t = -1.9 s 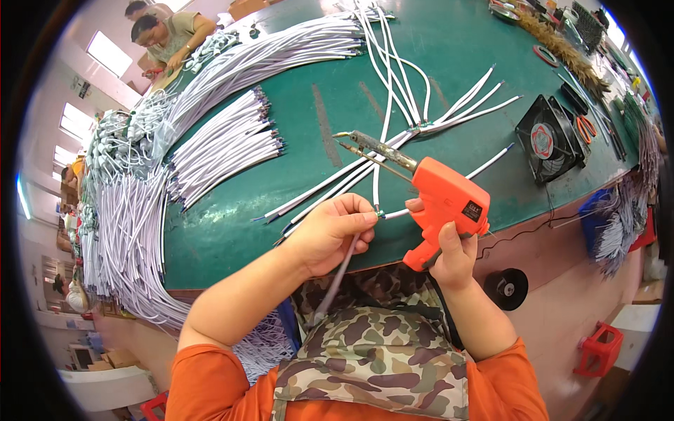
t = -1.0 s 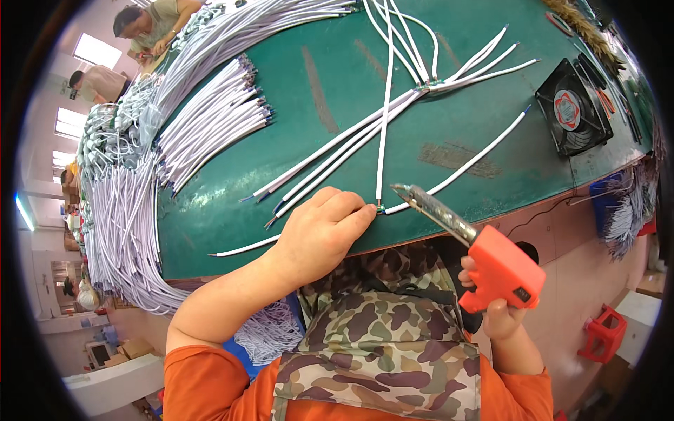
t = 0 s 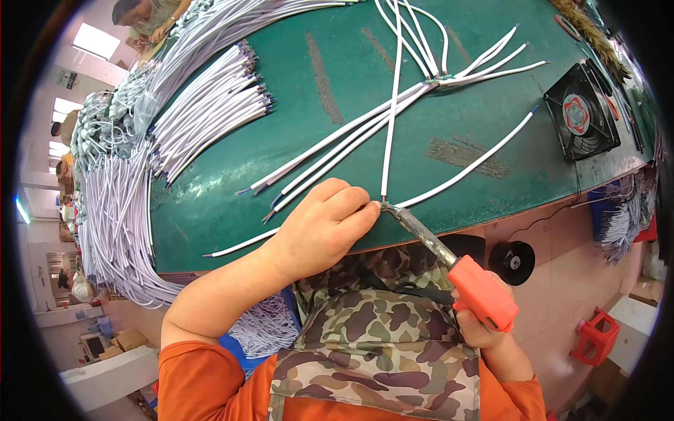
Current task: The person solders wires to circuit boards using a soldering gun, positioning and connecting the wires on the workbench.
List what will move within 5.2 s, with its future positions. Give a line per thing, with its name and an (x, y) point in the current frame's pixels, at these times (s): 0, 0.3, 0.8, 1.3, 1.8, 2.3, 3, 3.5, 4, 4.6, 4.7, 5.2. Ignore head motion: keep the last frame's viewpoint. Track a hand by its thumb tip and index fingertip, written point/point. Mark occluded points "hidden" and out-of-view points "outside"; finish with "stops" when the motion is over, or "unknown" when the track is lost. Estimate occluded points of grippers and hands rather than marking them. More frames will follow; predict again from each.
orange soldering gun: (474, 284) (471, 285) (484, 288) (497, 288) (534, 284) (639, 329) (467, 149) (460, 149) (468, 146) (461, 149) (459, 150) (448, 153)
three white wires joined to a small circuit board: (383, 206) (384, 206) (384, 205) (384, 205) (388, 183) (119, 28) (400, 203) (399, 202) (402, 201) (393, 202) stops
left hand: (359, 220)/(378, 206) (360, 221)/(378, 206) (359, 222)/(378, 206) (358, 222)/(376, 207) (370, 186)/(396, 181) (175, 2)/(164, 9) (372, 237)/(369, 209) (388, 210)/(389, 195) (389, 204)/(390, 199) (381, 206)/(383, 200) (383, 205)/(386, 199) (379, 214)/(381, 207)
right hand: (453, 314)/(462, 288) (449, 316)/(468, 279) (456, 317)/(474, 284) (472, 320)/(486, 283) (510, 314)/(510, 304) (615, 347)/(639, 294) (477, 191)/(444, 150) (468, 202)/(438, 158) (480, 196)/(448, 151) (471, 201)/(443, 160) (465, 204)/(439, 160) (452, 206)/(432, 159)

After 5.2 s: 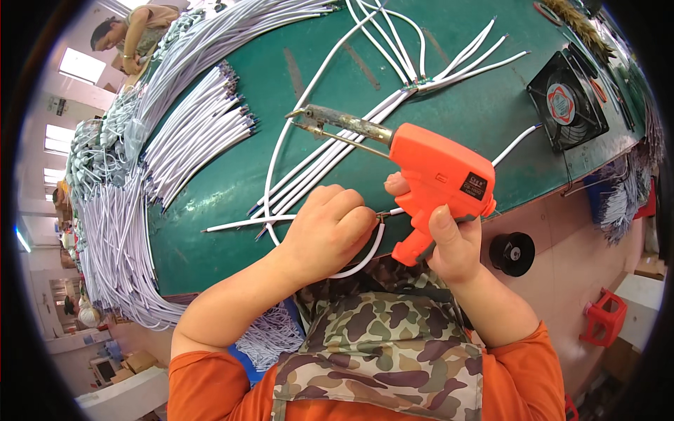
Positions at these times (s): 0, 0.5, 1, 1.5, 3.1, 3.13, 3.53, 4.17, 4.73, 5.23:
orange soldering gun: (428, 162) (430, 159) (431, 166) (431, 167) (429, 162) (429, 162) (505, 276) (474, 304) (470, 303) (483, 305)
three white wires joined to a small circuit board: (381, 216) (383, 216) (384, 222) (382, 239) (373, 234) stops
left hand: (368, 225)/(369, 218) (373, 221)/(380, 209) (373, 228)/(372, 221) (372, 245)/(368, 240) (351, 248)/(368, 236) stops
right hand: (435, 215)/(413, 169) (442, 212)/(408, 172) (441, 221)/(413, 174) (441, 223)/(410, 173) (443, 218)/(411, 167) (443, 218)/(411, 167) (484, 317)/(471, 290) (462, 337)/(460, 316) (457, 337)/(459, 319) (465, 342)/(463, 320)

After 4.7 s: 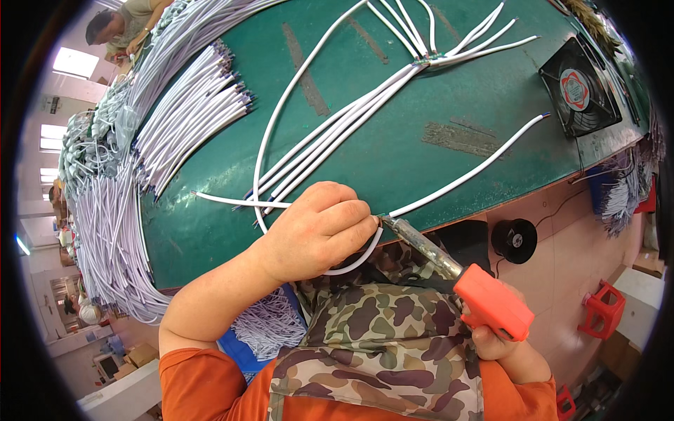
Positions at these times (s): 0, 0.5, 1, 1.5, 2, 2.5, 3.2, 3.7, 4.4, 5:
orange soldering gun: (482, 293) (496, 295) (488, 294) (483, 294) (499, 295) (517, 294) (537, 290) (587, 303) (592, 339) (632, 298)
three white wires joined to a small circuit board: (380, 219) (380, 218) (380, 219) (380, 219) (381, 219) (381, 218) (379, 228) (361, 228) (345, 268) hidden
left hand: (355, 239)/(375, 219) (355, 239)/(375, 219) (355, 239)/(375, 219) (354, 240)/(376, 219) (355, 239)/(375, 219) (356, 235)/(375, 219) (367, 261)/(372, 211) (374, 246)/(353, 225) (359, 267)/(338, 269) unknown
right hand: (470, 330)/(470, 309) (479, 335)/(475, 311) (471, 337)/(478, 297) (472, 333)/(471, 311) (473, 340)/(473, 309) (499, 331)/(490, 314) (519, 329)/(506, 308) (567, 353)/(560, 288) (561, 390)/(570, 304) (609, 347)/(636, 255)

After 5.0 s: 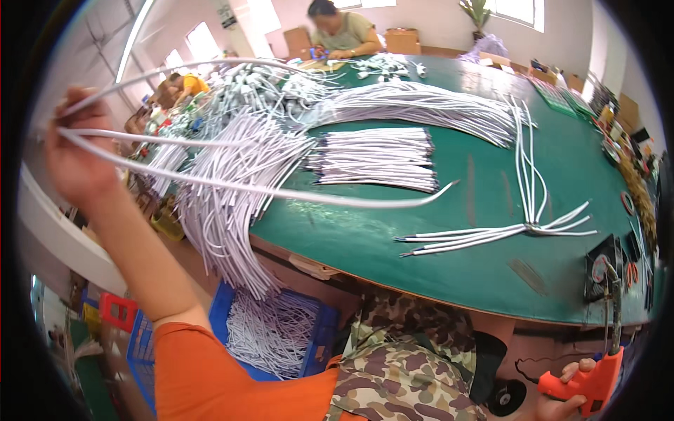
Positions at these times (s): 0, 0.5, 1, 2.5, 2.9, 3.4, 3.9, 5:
orange soldering gun: (598, 379) (593, 333) (584, 328) (588, 351) (586, 333) (537, 273) (539, 274) (532, 332)
three white wires joined to a small circuit board: hidden hidden hidden (483, 231) (484, 281) (485, 284) (479, 285) (479, 285)
three white wires joined to a small circuit board: hidden hidden hidden (479, 215) (494, 225) stops
right hand: (579, 407)/(605, 357) (578, 366)/(599, 317) (568, 356)/(581, 321) (575, 374)/(577, 349) (572, 359)/(573, 324) (534, 294)/(527, 270) (540, 299)/(531, 273) (529, 353)/(529, 325)

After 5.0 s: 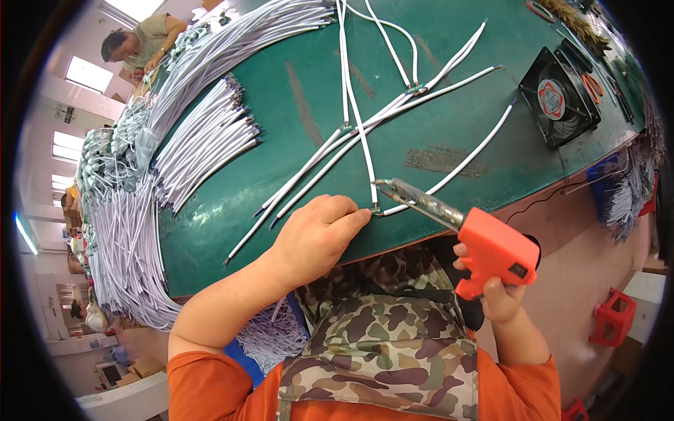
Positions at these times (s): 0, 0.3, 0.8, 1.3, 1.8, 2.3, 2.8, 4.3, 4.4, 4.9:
orange soldering gun: (488, 242) (481, 272) (482, 274) (487, 271) (492, 277) (482, 282) (508, 236) (405, 175) stops
three white wires joined to a small circuit board: (376, 213) (376, 212) (377, 212) (382, 213) (388, 214) (392, 214) (393, 213) (371, 223) stops
left hand: (350, 227)/(365, 214) (350, 233)/(366, 215) (353, 227)/(364, 215) (354, 223)/(368, 212) (355, 228)/(376, 216) (363, 232)/(380, 217) (366, 227)/(378, 217) (347, 242)/(361, 228) stops
right hand: (493, 280)/(481, 229) (473, 306)/(468, 292) (472, 311)/(470, 276) (478, 306)/(472, 291) (480, 313)/(478, 281) (480, 314)/(472, 295) (507, 280)/(488, 235) (422, 209)/(388, 178) stops

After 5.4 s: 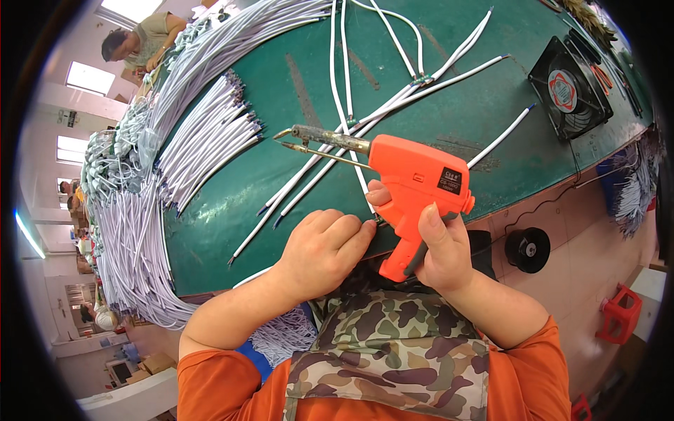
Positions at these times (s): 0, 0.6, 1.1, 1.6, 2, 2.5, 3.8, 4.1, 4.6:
orange soldering gun: (409, 171) (502, 274) (492, 277) (487, 278) (483, 282) (507, 281) (656, 270) (635, 218) (452, 147)
three white wires joined to a small circuit board: (378, 220) (381, 222) (382, 221) (381, 220) (381, 220) (382, 221) hidden (337, 170) (386, 190)
right hand: (431, 212)/(393, 176) (484, 308)/(492, 266) (480, 298)/(485, 288) (477, 299)/(480, 284) (478, 304)/(482, 275) (490, 302)/(492, 291) (629, 304)/(639, 257) (606, 279)/(612, 206) (455, 181)/(430, 147)

